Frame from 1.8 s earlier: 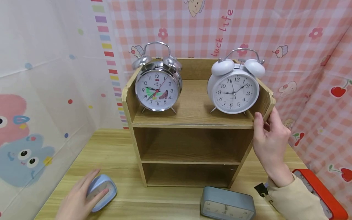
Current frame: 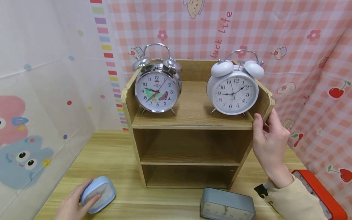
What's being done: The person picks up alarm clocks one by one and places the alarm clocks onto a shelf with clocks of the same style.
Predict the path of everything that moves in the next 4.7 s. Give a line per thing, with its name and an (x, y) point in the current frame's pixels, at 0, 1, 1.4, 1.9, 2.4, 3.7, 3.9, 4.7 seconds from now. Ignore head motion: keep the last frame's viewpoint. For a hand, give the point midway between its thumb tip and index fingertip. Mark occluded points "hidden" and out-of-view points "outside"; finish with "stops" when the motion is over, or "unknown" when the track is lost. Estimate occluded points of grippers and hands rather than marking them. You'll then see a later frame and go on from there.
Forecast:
light blue square alarm clock: (98, 195) (112, 191) (121, 190) (134, 186) (146, 180) (161, 152) (162, 151) (164, 147)
left hand: (100, 183) (114, 186) (122, 186) (134, 184) (146, 178) (162, 151) (163, 150) (166, 142)

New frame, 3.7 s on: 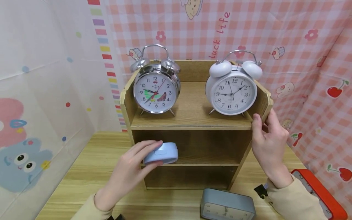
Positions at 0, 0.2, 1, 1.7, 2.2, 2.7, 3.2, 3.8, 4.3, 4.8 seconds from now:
light blue square alarm clock: (161, 153) (161, 153) (164, 148) (163, 145) (161, 144) stops
left hand: (162, 152) (162, 151) (165, 143) (166, 138) (161, 136) (160, 135) (160, 135) (164, 142) (157, 151) (139, 139)

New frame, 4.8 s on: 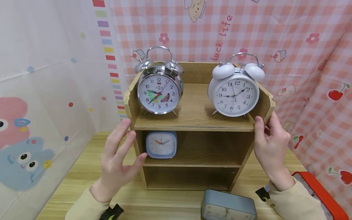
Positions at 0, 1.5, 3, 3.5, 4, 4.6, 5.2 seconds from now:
light blue square alarm clock: hidden (281, 197) (281, 196) (281, 196) (280, 196) (284, 187) (271, 185)
left hand: (143, 139) (123, 98) (132, 96) stops
right hand: (254, 113) (274, 158) (278, 187) (278, 186) (275, 188) (279, 176) (264, 176)

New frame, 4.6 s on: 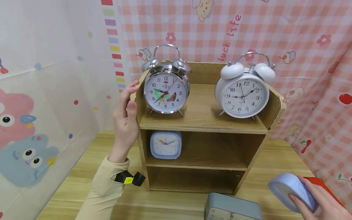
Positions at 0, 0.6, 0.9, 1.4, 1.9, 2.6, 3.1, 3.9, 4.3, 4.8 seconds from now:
light blue square alarm clock: (292, 193) (280, 190) (270, 184) (253, 172) (240, 161) (233, 153) (232, 152) (230, 150) stops
right hand: (287, 180) (272, 180) (265, 180) (250, 172) (237, 160) (228, 150) (226, 148) (224, 144) stops

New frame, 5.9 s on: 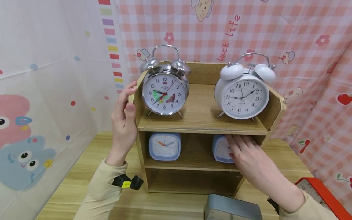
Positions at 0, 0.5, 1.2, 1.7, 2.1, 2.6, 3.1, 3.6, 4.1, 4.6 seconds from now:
gray-green rectangular alarm clock: (233, 211) (233, 211) (233, 211) (233, 211) (233, 211) (233, 211) (233, 211) (233, 209) (231, 209) (223, 206)
right hand: (225, 143) (221, 155) (232, 183) (237, 197) (235, 200) (233, 204) (237, 204) (237, 208) (235, 209) (228, 204)

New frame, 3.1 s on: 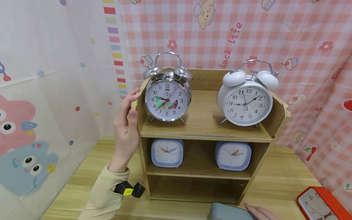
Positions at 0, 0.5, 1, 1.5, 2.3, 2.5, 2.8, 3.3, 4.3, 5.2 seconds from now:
gray-green rectangular alarm clock: (237, 216) (237, 219) (236, 219) (227, 215) (204, 203) (199, 200) (192, 196) (184, 191) (181, 188) (181, 189)
right hand: (241, 213) (241, 217) (240, 218) (232, 213) (211, 198) (205, 195) (199, 191) (190, 186) (186, 182) (190, 182)

